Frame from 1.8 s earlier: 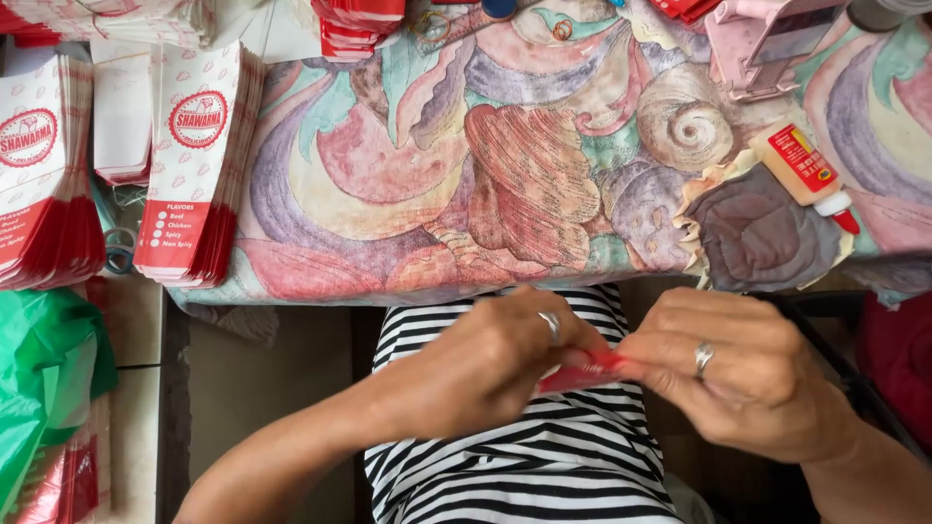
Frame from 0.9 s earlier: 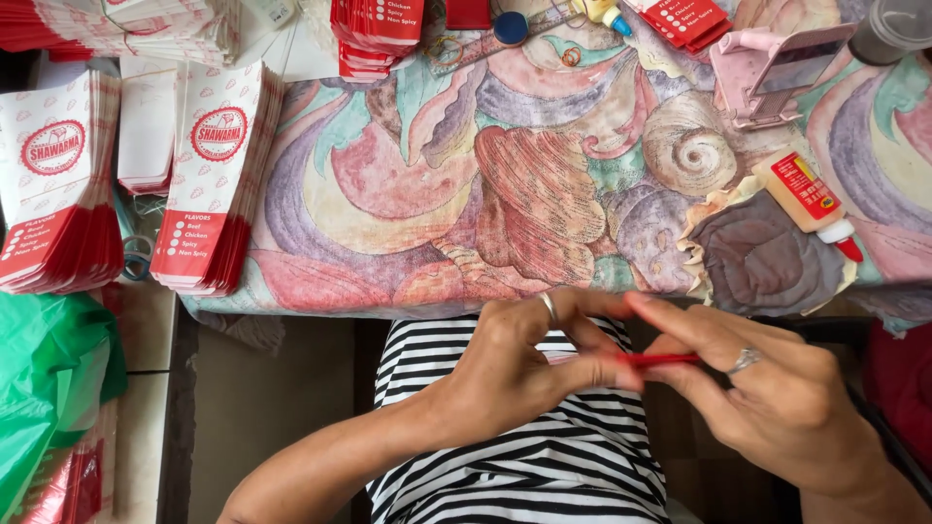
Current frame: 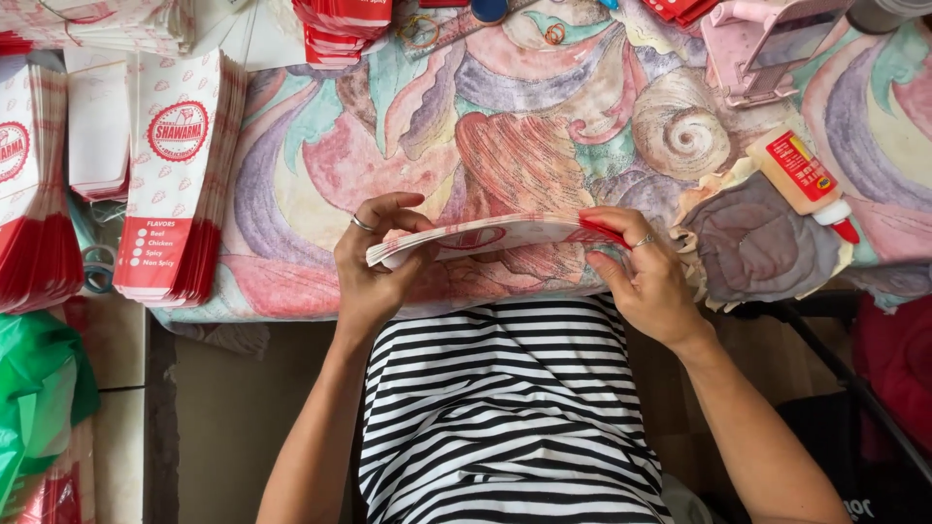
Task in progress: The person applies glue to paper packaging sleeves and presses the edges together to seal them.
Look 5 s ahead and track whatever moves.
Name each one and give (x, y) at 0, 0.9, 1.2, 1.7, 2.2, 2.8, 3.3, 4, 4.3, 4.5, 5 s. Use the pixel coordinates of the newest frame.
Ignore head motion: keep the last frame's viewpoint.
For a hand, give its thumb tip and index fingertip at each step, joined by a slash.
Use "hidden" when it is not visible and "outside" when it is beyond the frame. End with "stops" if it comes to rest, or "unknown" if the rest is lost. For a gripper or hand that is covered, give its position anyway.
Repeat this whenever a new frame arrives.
bundle of red and white paper sleeves: (495, 236) outside outside outside outside outside outside hidden hidden hidden hidden
stack of shawarma paper sleeves: (178, 178) (178, 178) (171, 147) (187, 159) (214, 186) stops
shawarma paper sleeve: (172, 169) (172, 169) (171, 149) (184, 155) (403, 138) (518, 148) (522, 142) (541, 150) stops
shawarma paper sleeve: hidden hidden hidden hidden (361, 153) (412, 158) stops
left hand: (435, 242)/(414, 194) (180, 210)/(149, 189) (213, 212)/(129, 179) (190, 247)/(175, 198) (468, 266)/(396, 202) (457, 247)/(441, 201) (558, 277)/(558, 250) (547, 273)/(542, 272) (545, 266)/(541, 258) (545, 265)/(543, 255) (521, 266)/(535, 239)

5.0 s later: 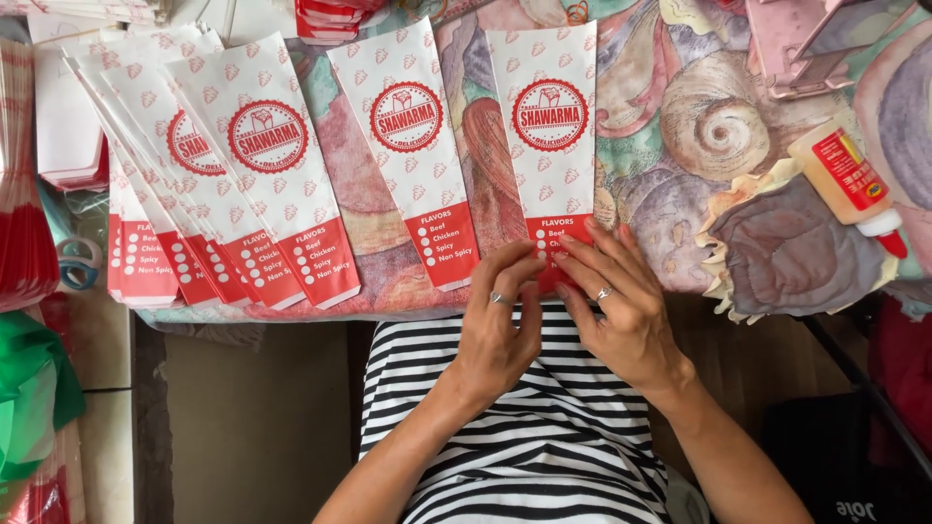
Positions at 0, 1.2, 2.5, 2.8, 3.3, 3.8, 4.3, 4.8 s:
shawarma paper sleeve: (550, 154) (678, 148) (667, 153) stops
shawarma paper sleeve: (415, 156) (543, 157) (561, 155) stops
left hand: (523, 281)/(539, 255) (566, 280)/(576, 249) (567, 285)/(560, 284) (562, 281)/(561, 278) (568, 285)/(556, 277) stops
right hand: (560, 281)/(555, 257) (644, 269)/(652, 241) (583, 284)/(588, 280) (580, 280)/(591, 274) (578, 279)/(589, 268) (581, 280)/(586, 262) (586, 275)/(583, 266) (575, 274)/(577, 271)

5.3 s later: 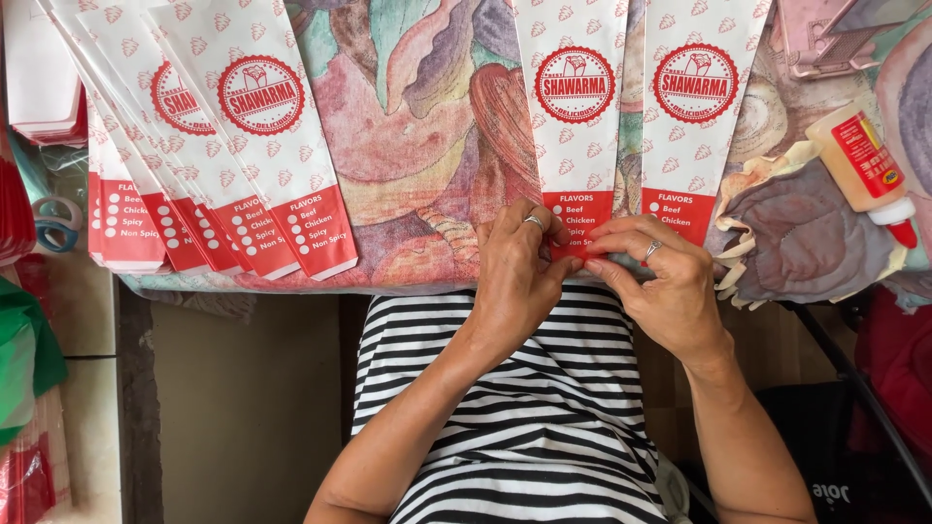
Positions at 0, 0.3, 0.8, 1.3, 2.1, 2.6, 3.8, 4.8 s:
shawarma paper sleeve: (575, 125) (576, 126) (575, 126) (576, 127) (584, 126) (599, 130) (607, 129) (607, 129)
shawarma paper sleeve: (277, 138) (277, 138) (277, 138) (277, 138) (277, 138) (277, 138) (503, 131) (528, 131)
left hand: (581, 265)/(562, 249) (580, 267)/(561, 249) (566, 267)/(559, 250) (561, 270)/(562, 247) (573, 261)/(593, 221) (586, 265)/(609, 225) (509, 249)/(543, 180) (557, 234)/(547, 211)
right hand: (587, 254)/(587, 250) (583, 257)/(587, 249) (586, 257)/(588, 250) (592, 257)/(588, 244) (678, 255)/(677, 236) (684, 257)/(683, 235) (663, 262)/(665, 250) (596, 259)/(592, 241)

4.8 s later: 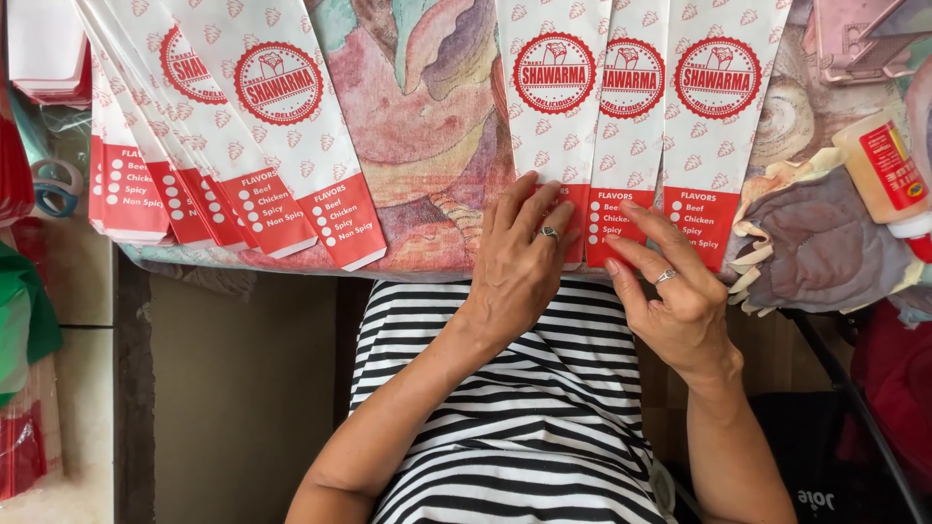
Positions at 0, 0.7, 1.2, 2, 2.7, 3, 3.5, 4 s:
shawarma paper sleeve: (552, 119) (549, 116) (548, 120) (552, 120) (571, 121) stops
shawarma paper sleeve: (296, 124) (296, 124) (296, 124) (296, 124) (296, 124) (296, 124) (296, 124) (381, 118)
left hand: (574, 227)/(565, 204) (546, 269)/(543, 261) (542, 261)/(539, 258) (525, 255)/(552, 229) (547, 260)/(569, 225) (555, 260)/(569, 223) (549, 266)/(560, 221) (401, 243)/(424, 170)
right hand: (614, 255)/(610, 237) (563, 274)/(565, 254) (563, 263)/(566, 257) (576, 254)/(569, 238) (620, 257)/(629, 236) (621, 259)/(633, 235) (625, 258)/(638, 234) (632, 252)/(636, 236)

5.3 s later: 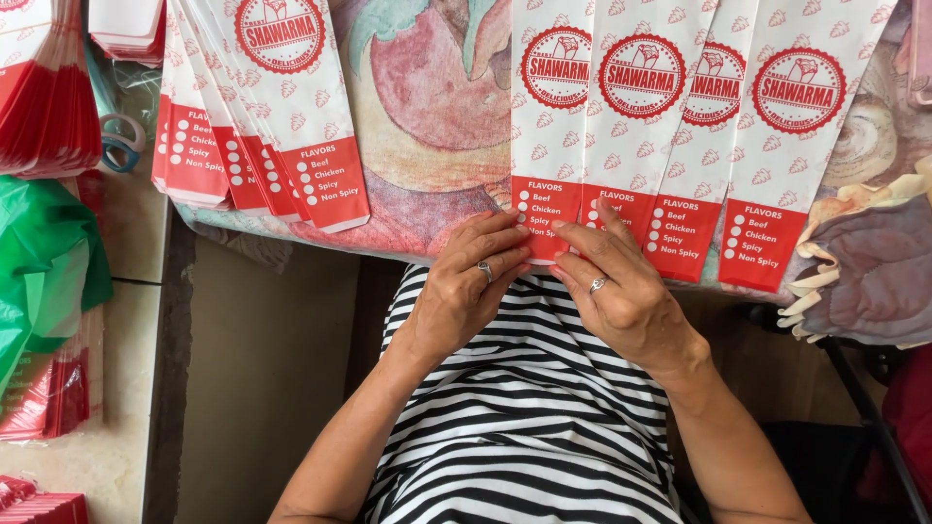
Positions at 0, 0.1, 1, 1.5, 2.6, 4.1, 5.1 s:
shawarma paper sleeve: (294, 79) (294, 79) (292, 79) (495, 97) (479, 104) (488, 105) (488, 105)
shawarma paper sleeve: hidden hidden hidden (281, 77) (281, 77) (220, 65) (404, 91)
left hand: (530, 269)/(530, 251) (531, 264)/(529, 250) (413, 188)/(364, 143) (491, 229)/(521, 181) (458, 249)/(455, 242) (246, 168)/(246, 166) (434, 217)/(425, 193)
right hand: (552, 264)/(556, 255) (552, 260)/(557, 254) (559, 256)/(544, 235) (560, 260)/(541, 240) (478, 252)/(485, 246) (487, 248)/(478, 234) (485, 250)/(473, 228)

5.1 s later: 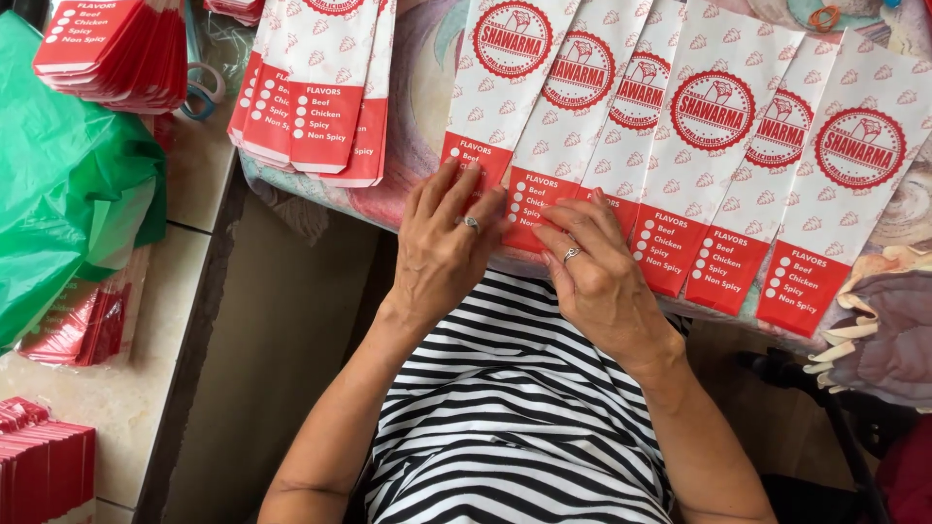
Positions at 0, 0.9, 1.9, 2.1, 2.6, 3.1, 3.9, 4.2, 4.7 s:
stack of shawarma paper sleeves: (313, 65) (313, 65) (313, 65) (313, 65) (303, 46) (295, 39) (270, 82) stops
shawarma paper sleeve: (333, 44) (333, 44) (333, 44) (333, 44) (305, 36) (287, 32) (410, 82) (400, 81) (396, 80)
left hand: (502, 210)/(499, 185) (450, 231)/(455, 215) (455, 215)/(452, 206) (442, 213)/(450, 207) (358, 115)/(322, 73) (298, 67)/(289, 74) (426, 170)/(433, 143) (391, 187)/(387, 168) (381, 211)/(383, 200)
right hand: (543, 250)/(535, 226) (468, 239)/(476, 225) (471, 224)/(479, 227) (474, 226)/(478, 226) (477, 230)/(476, 224) (478, 234)/(472, 224) (472, 231)/(464, 211) (460, 223)/(448, 206) (398, 222)/(407, 212)

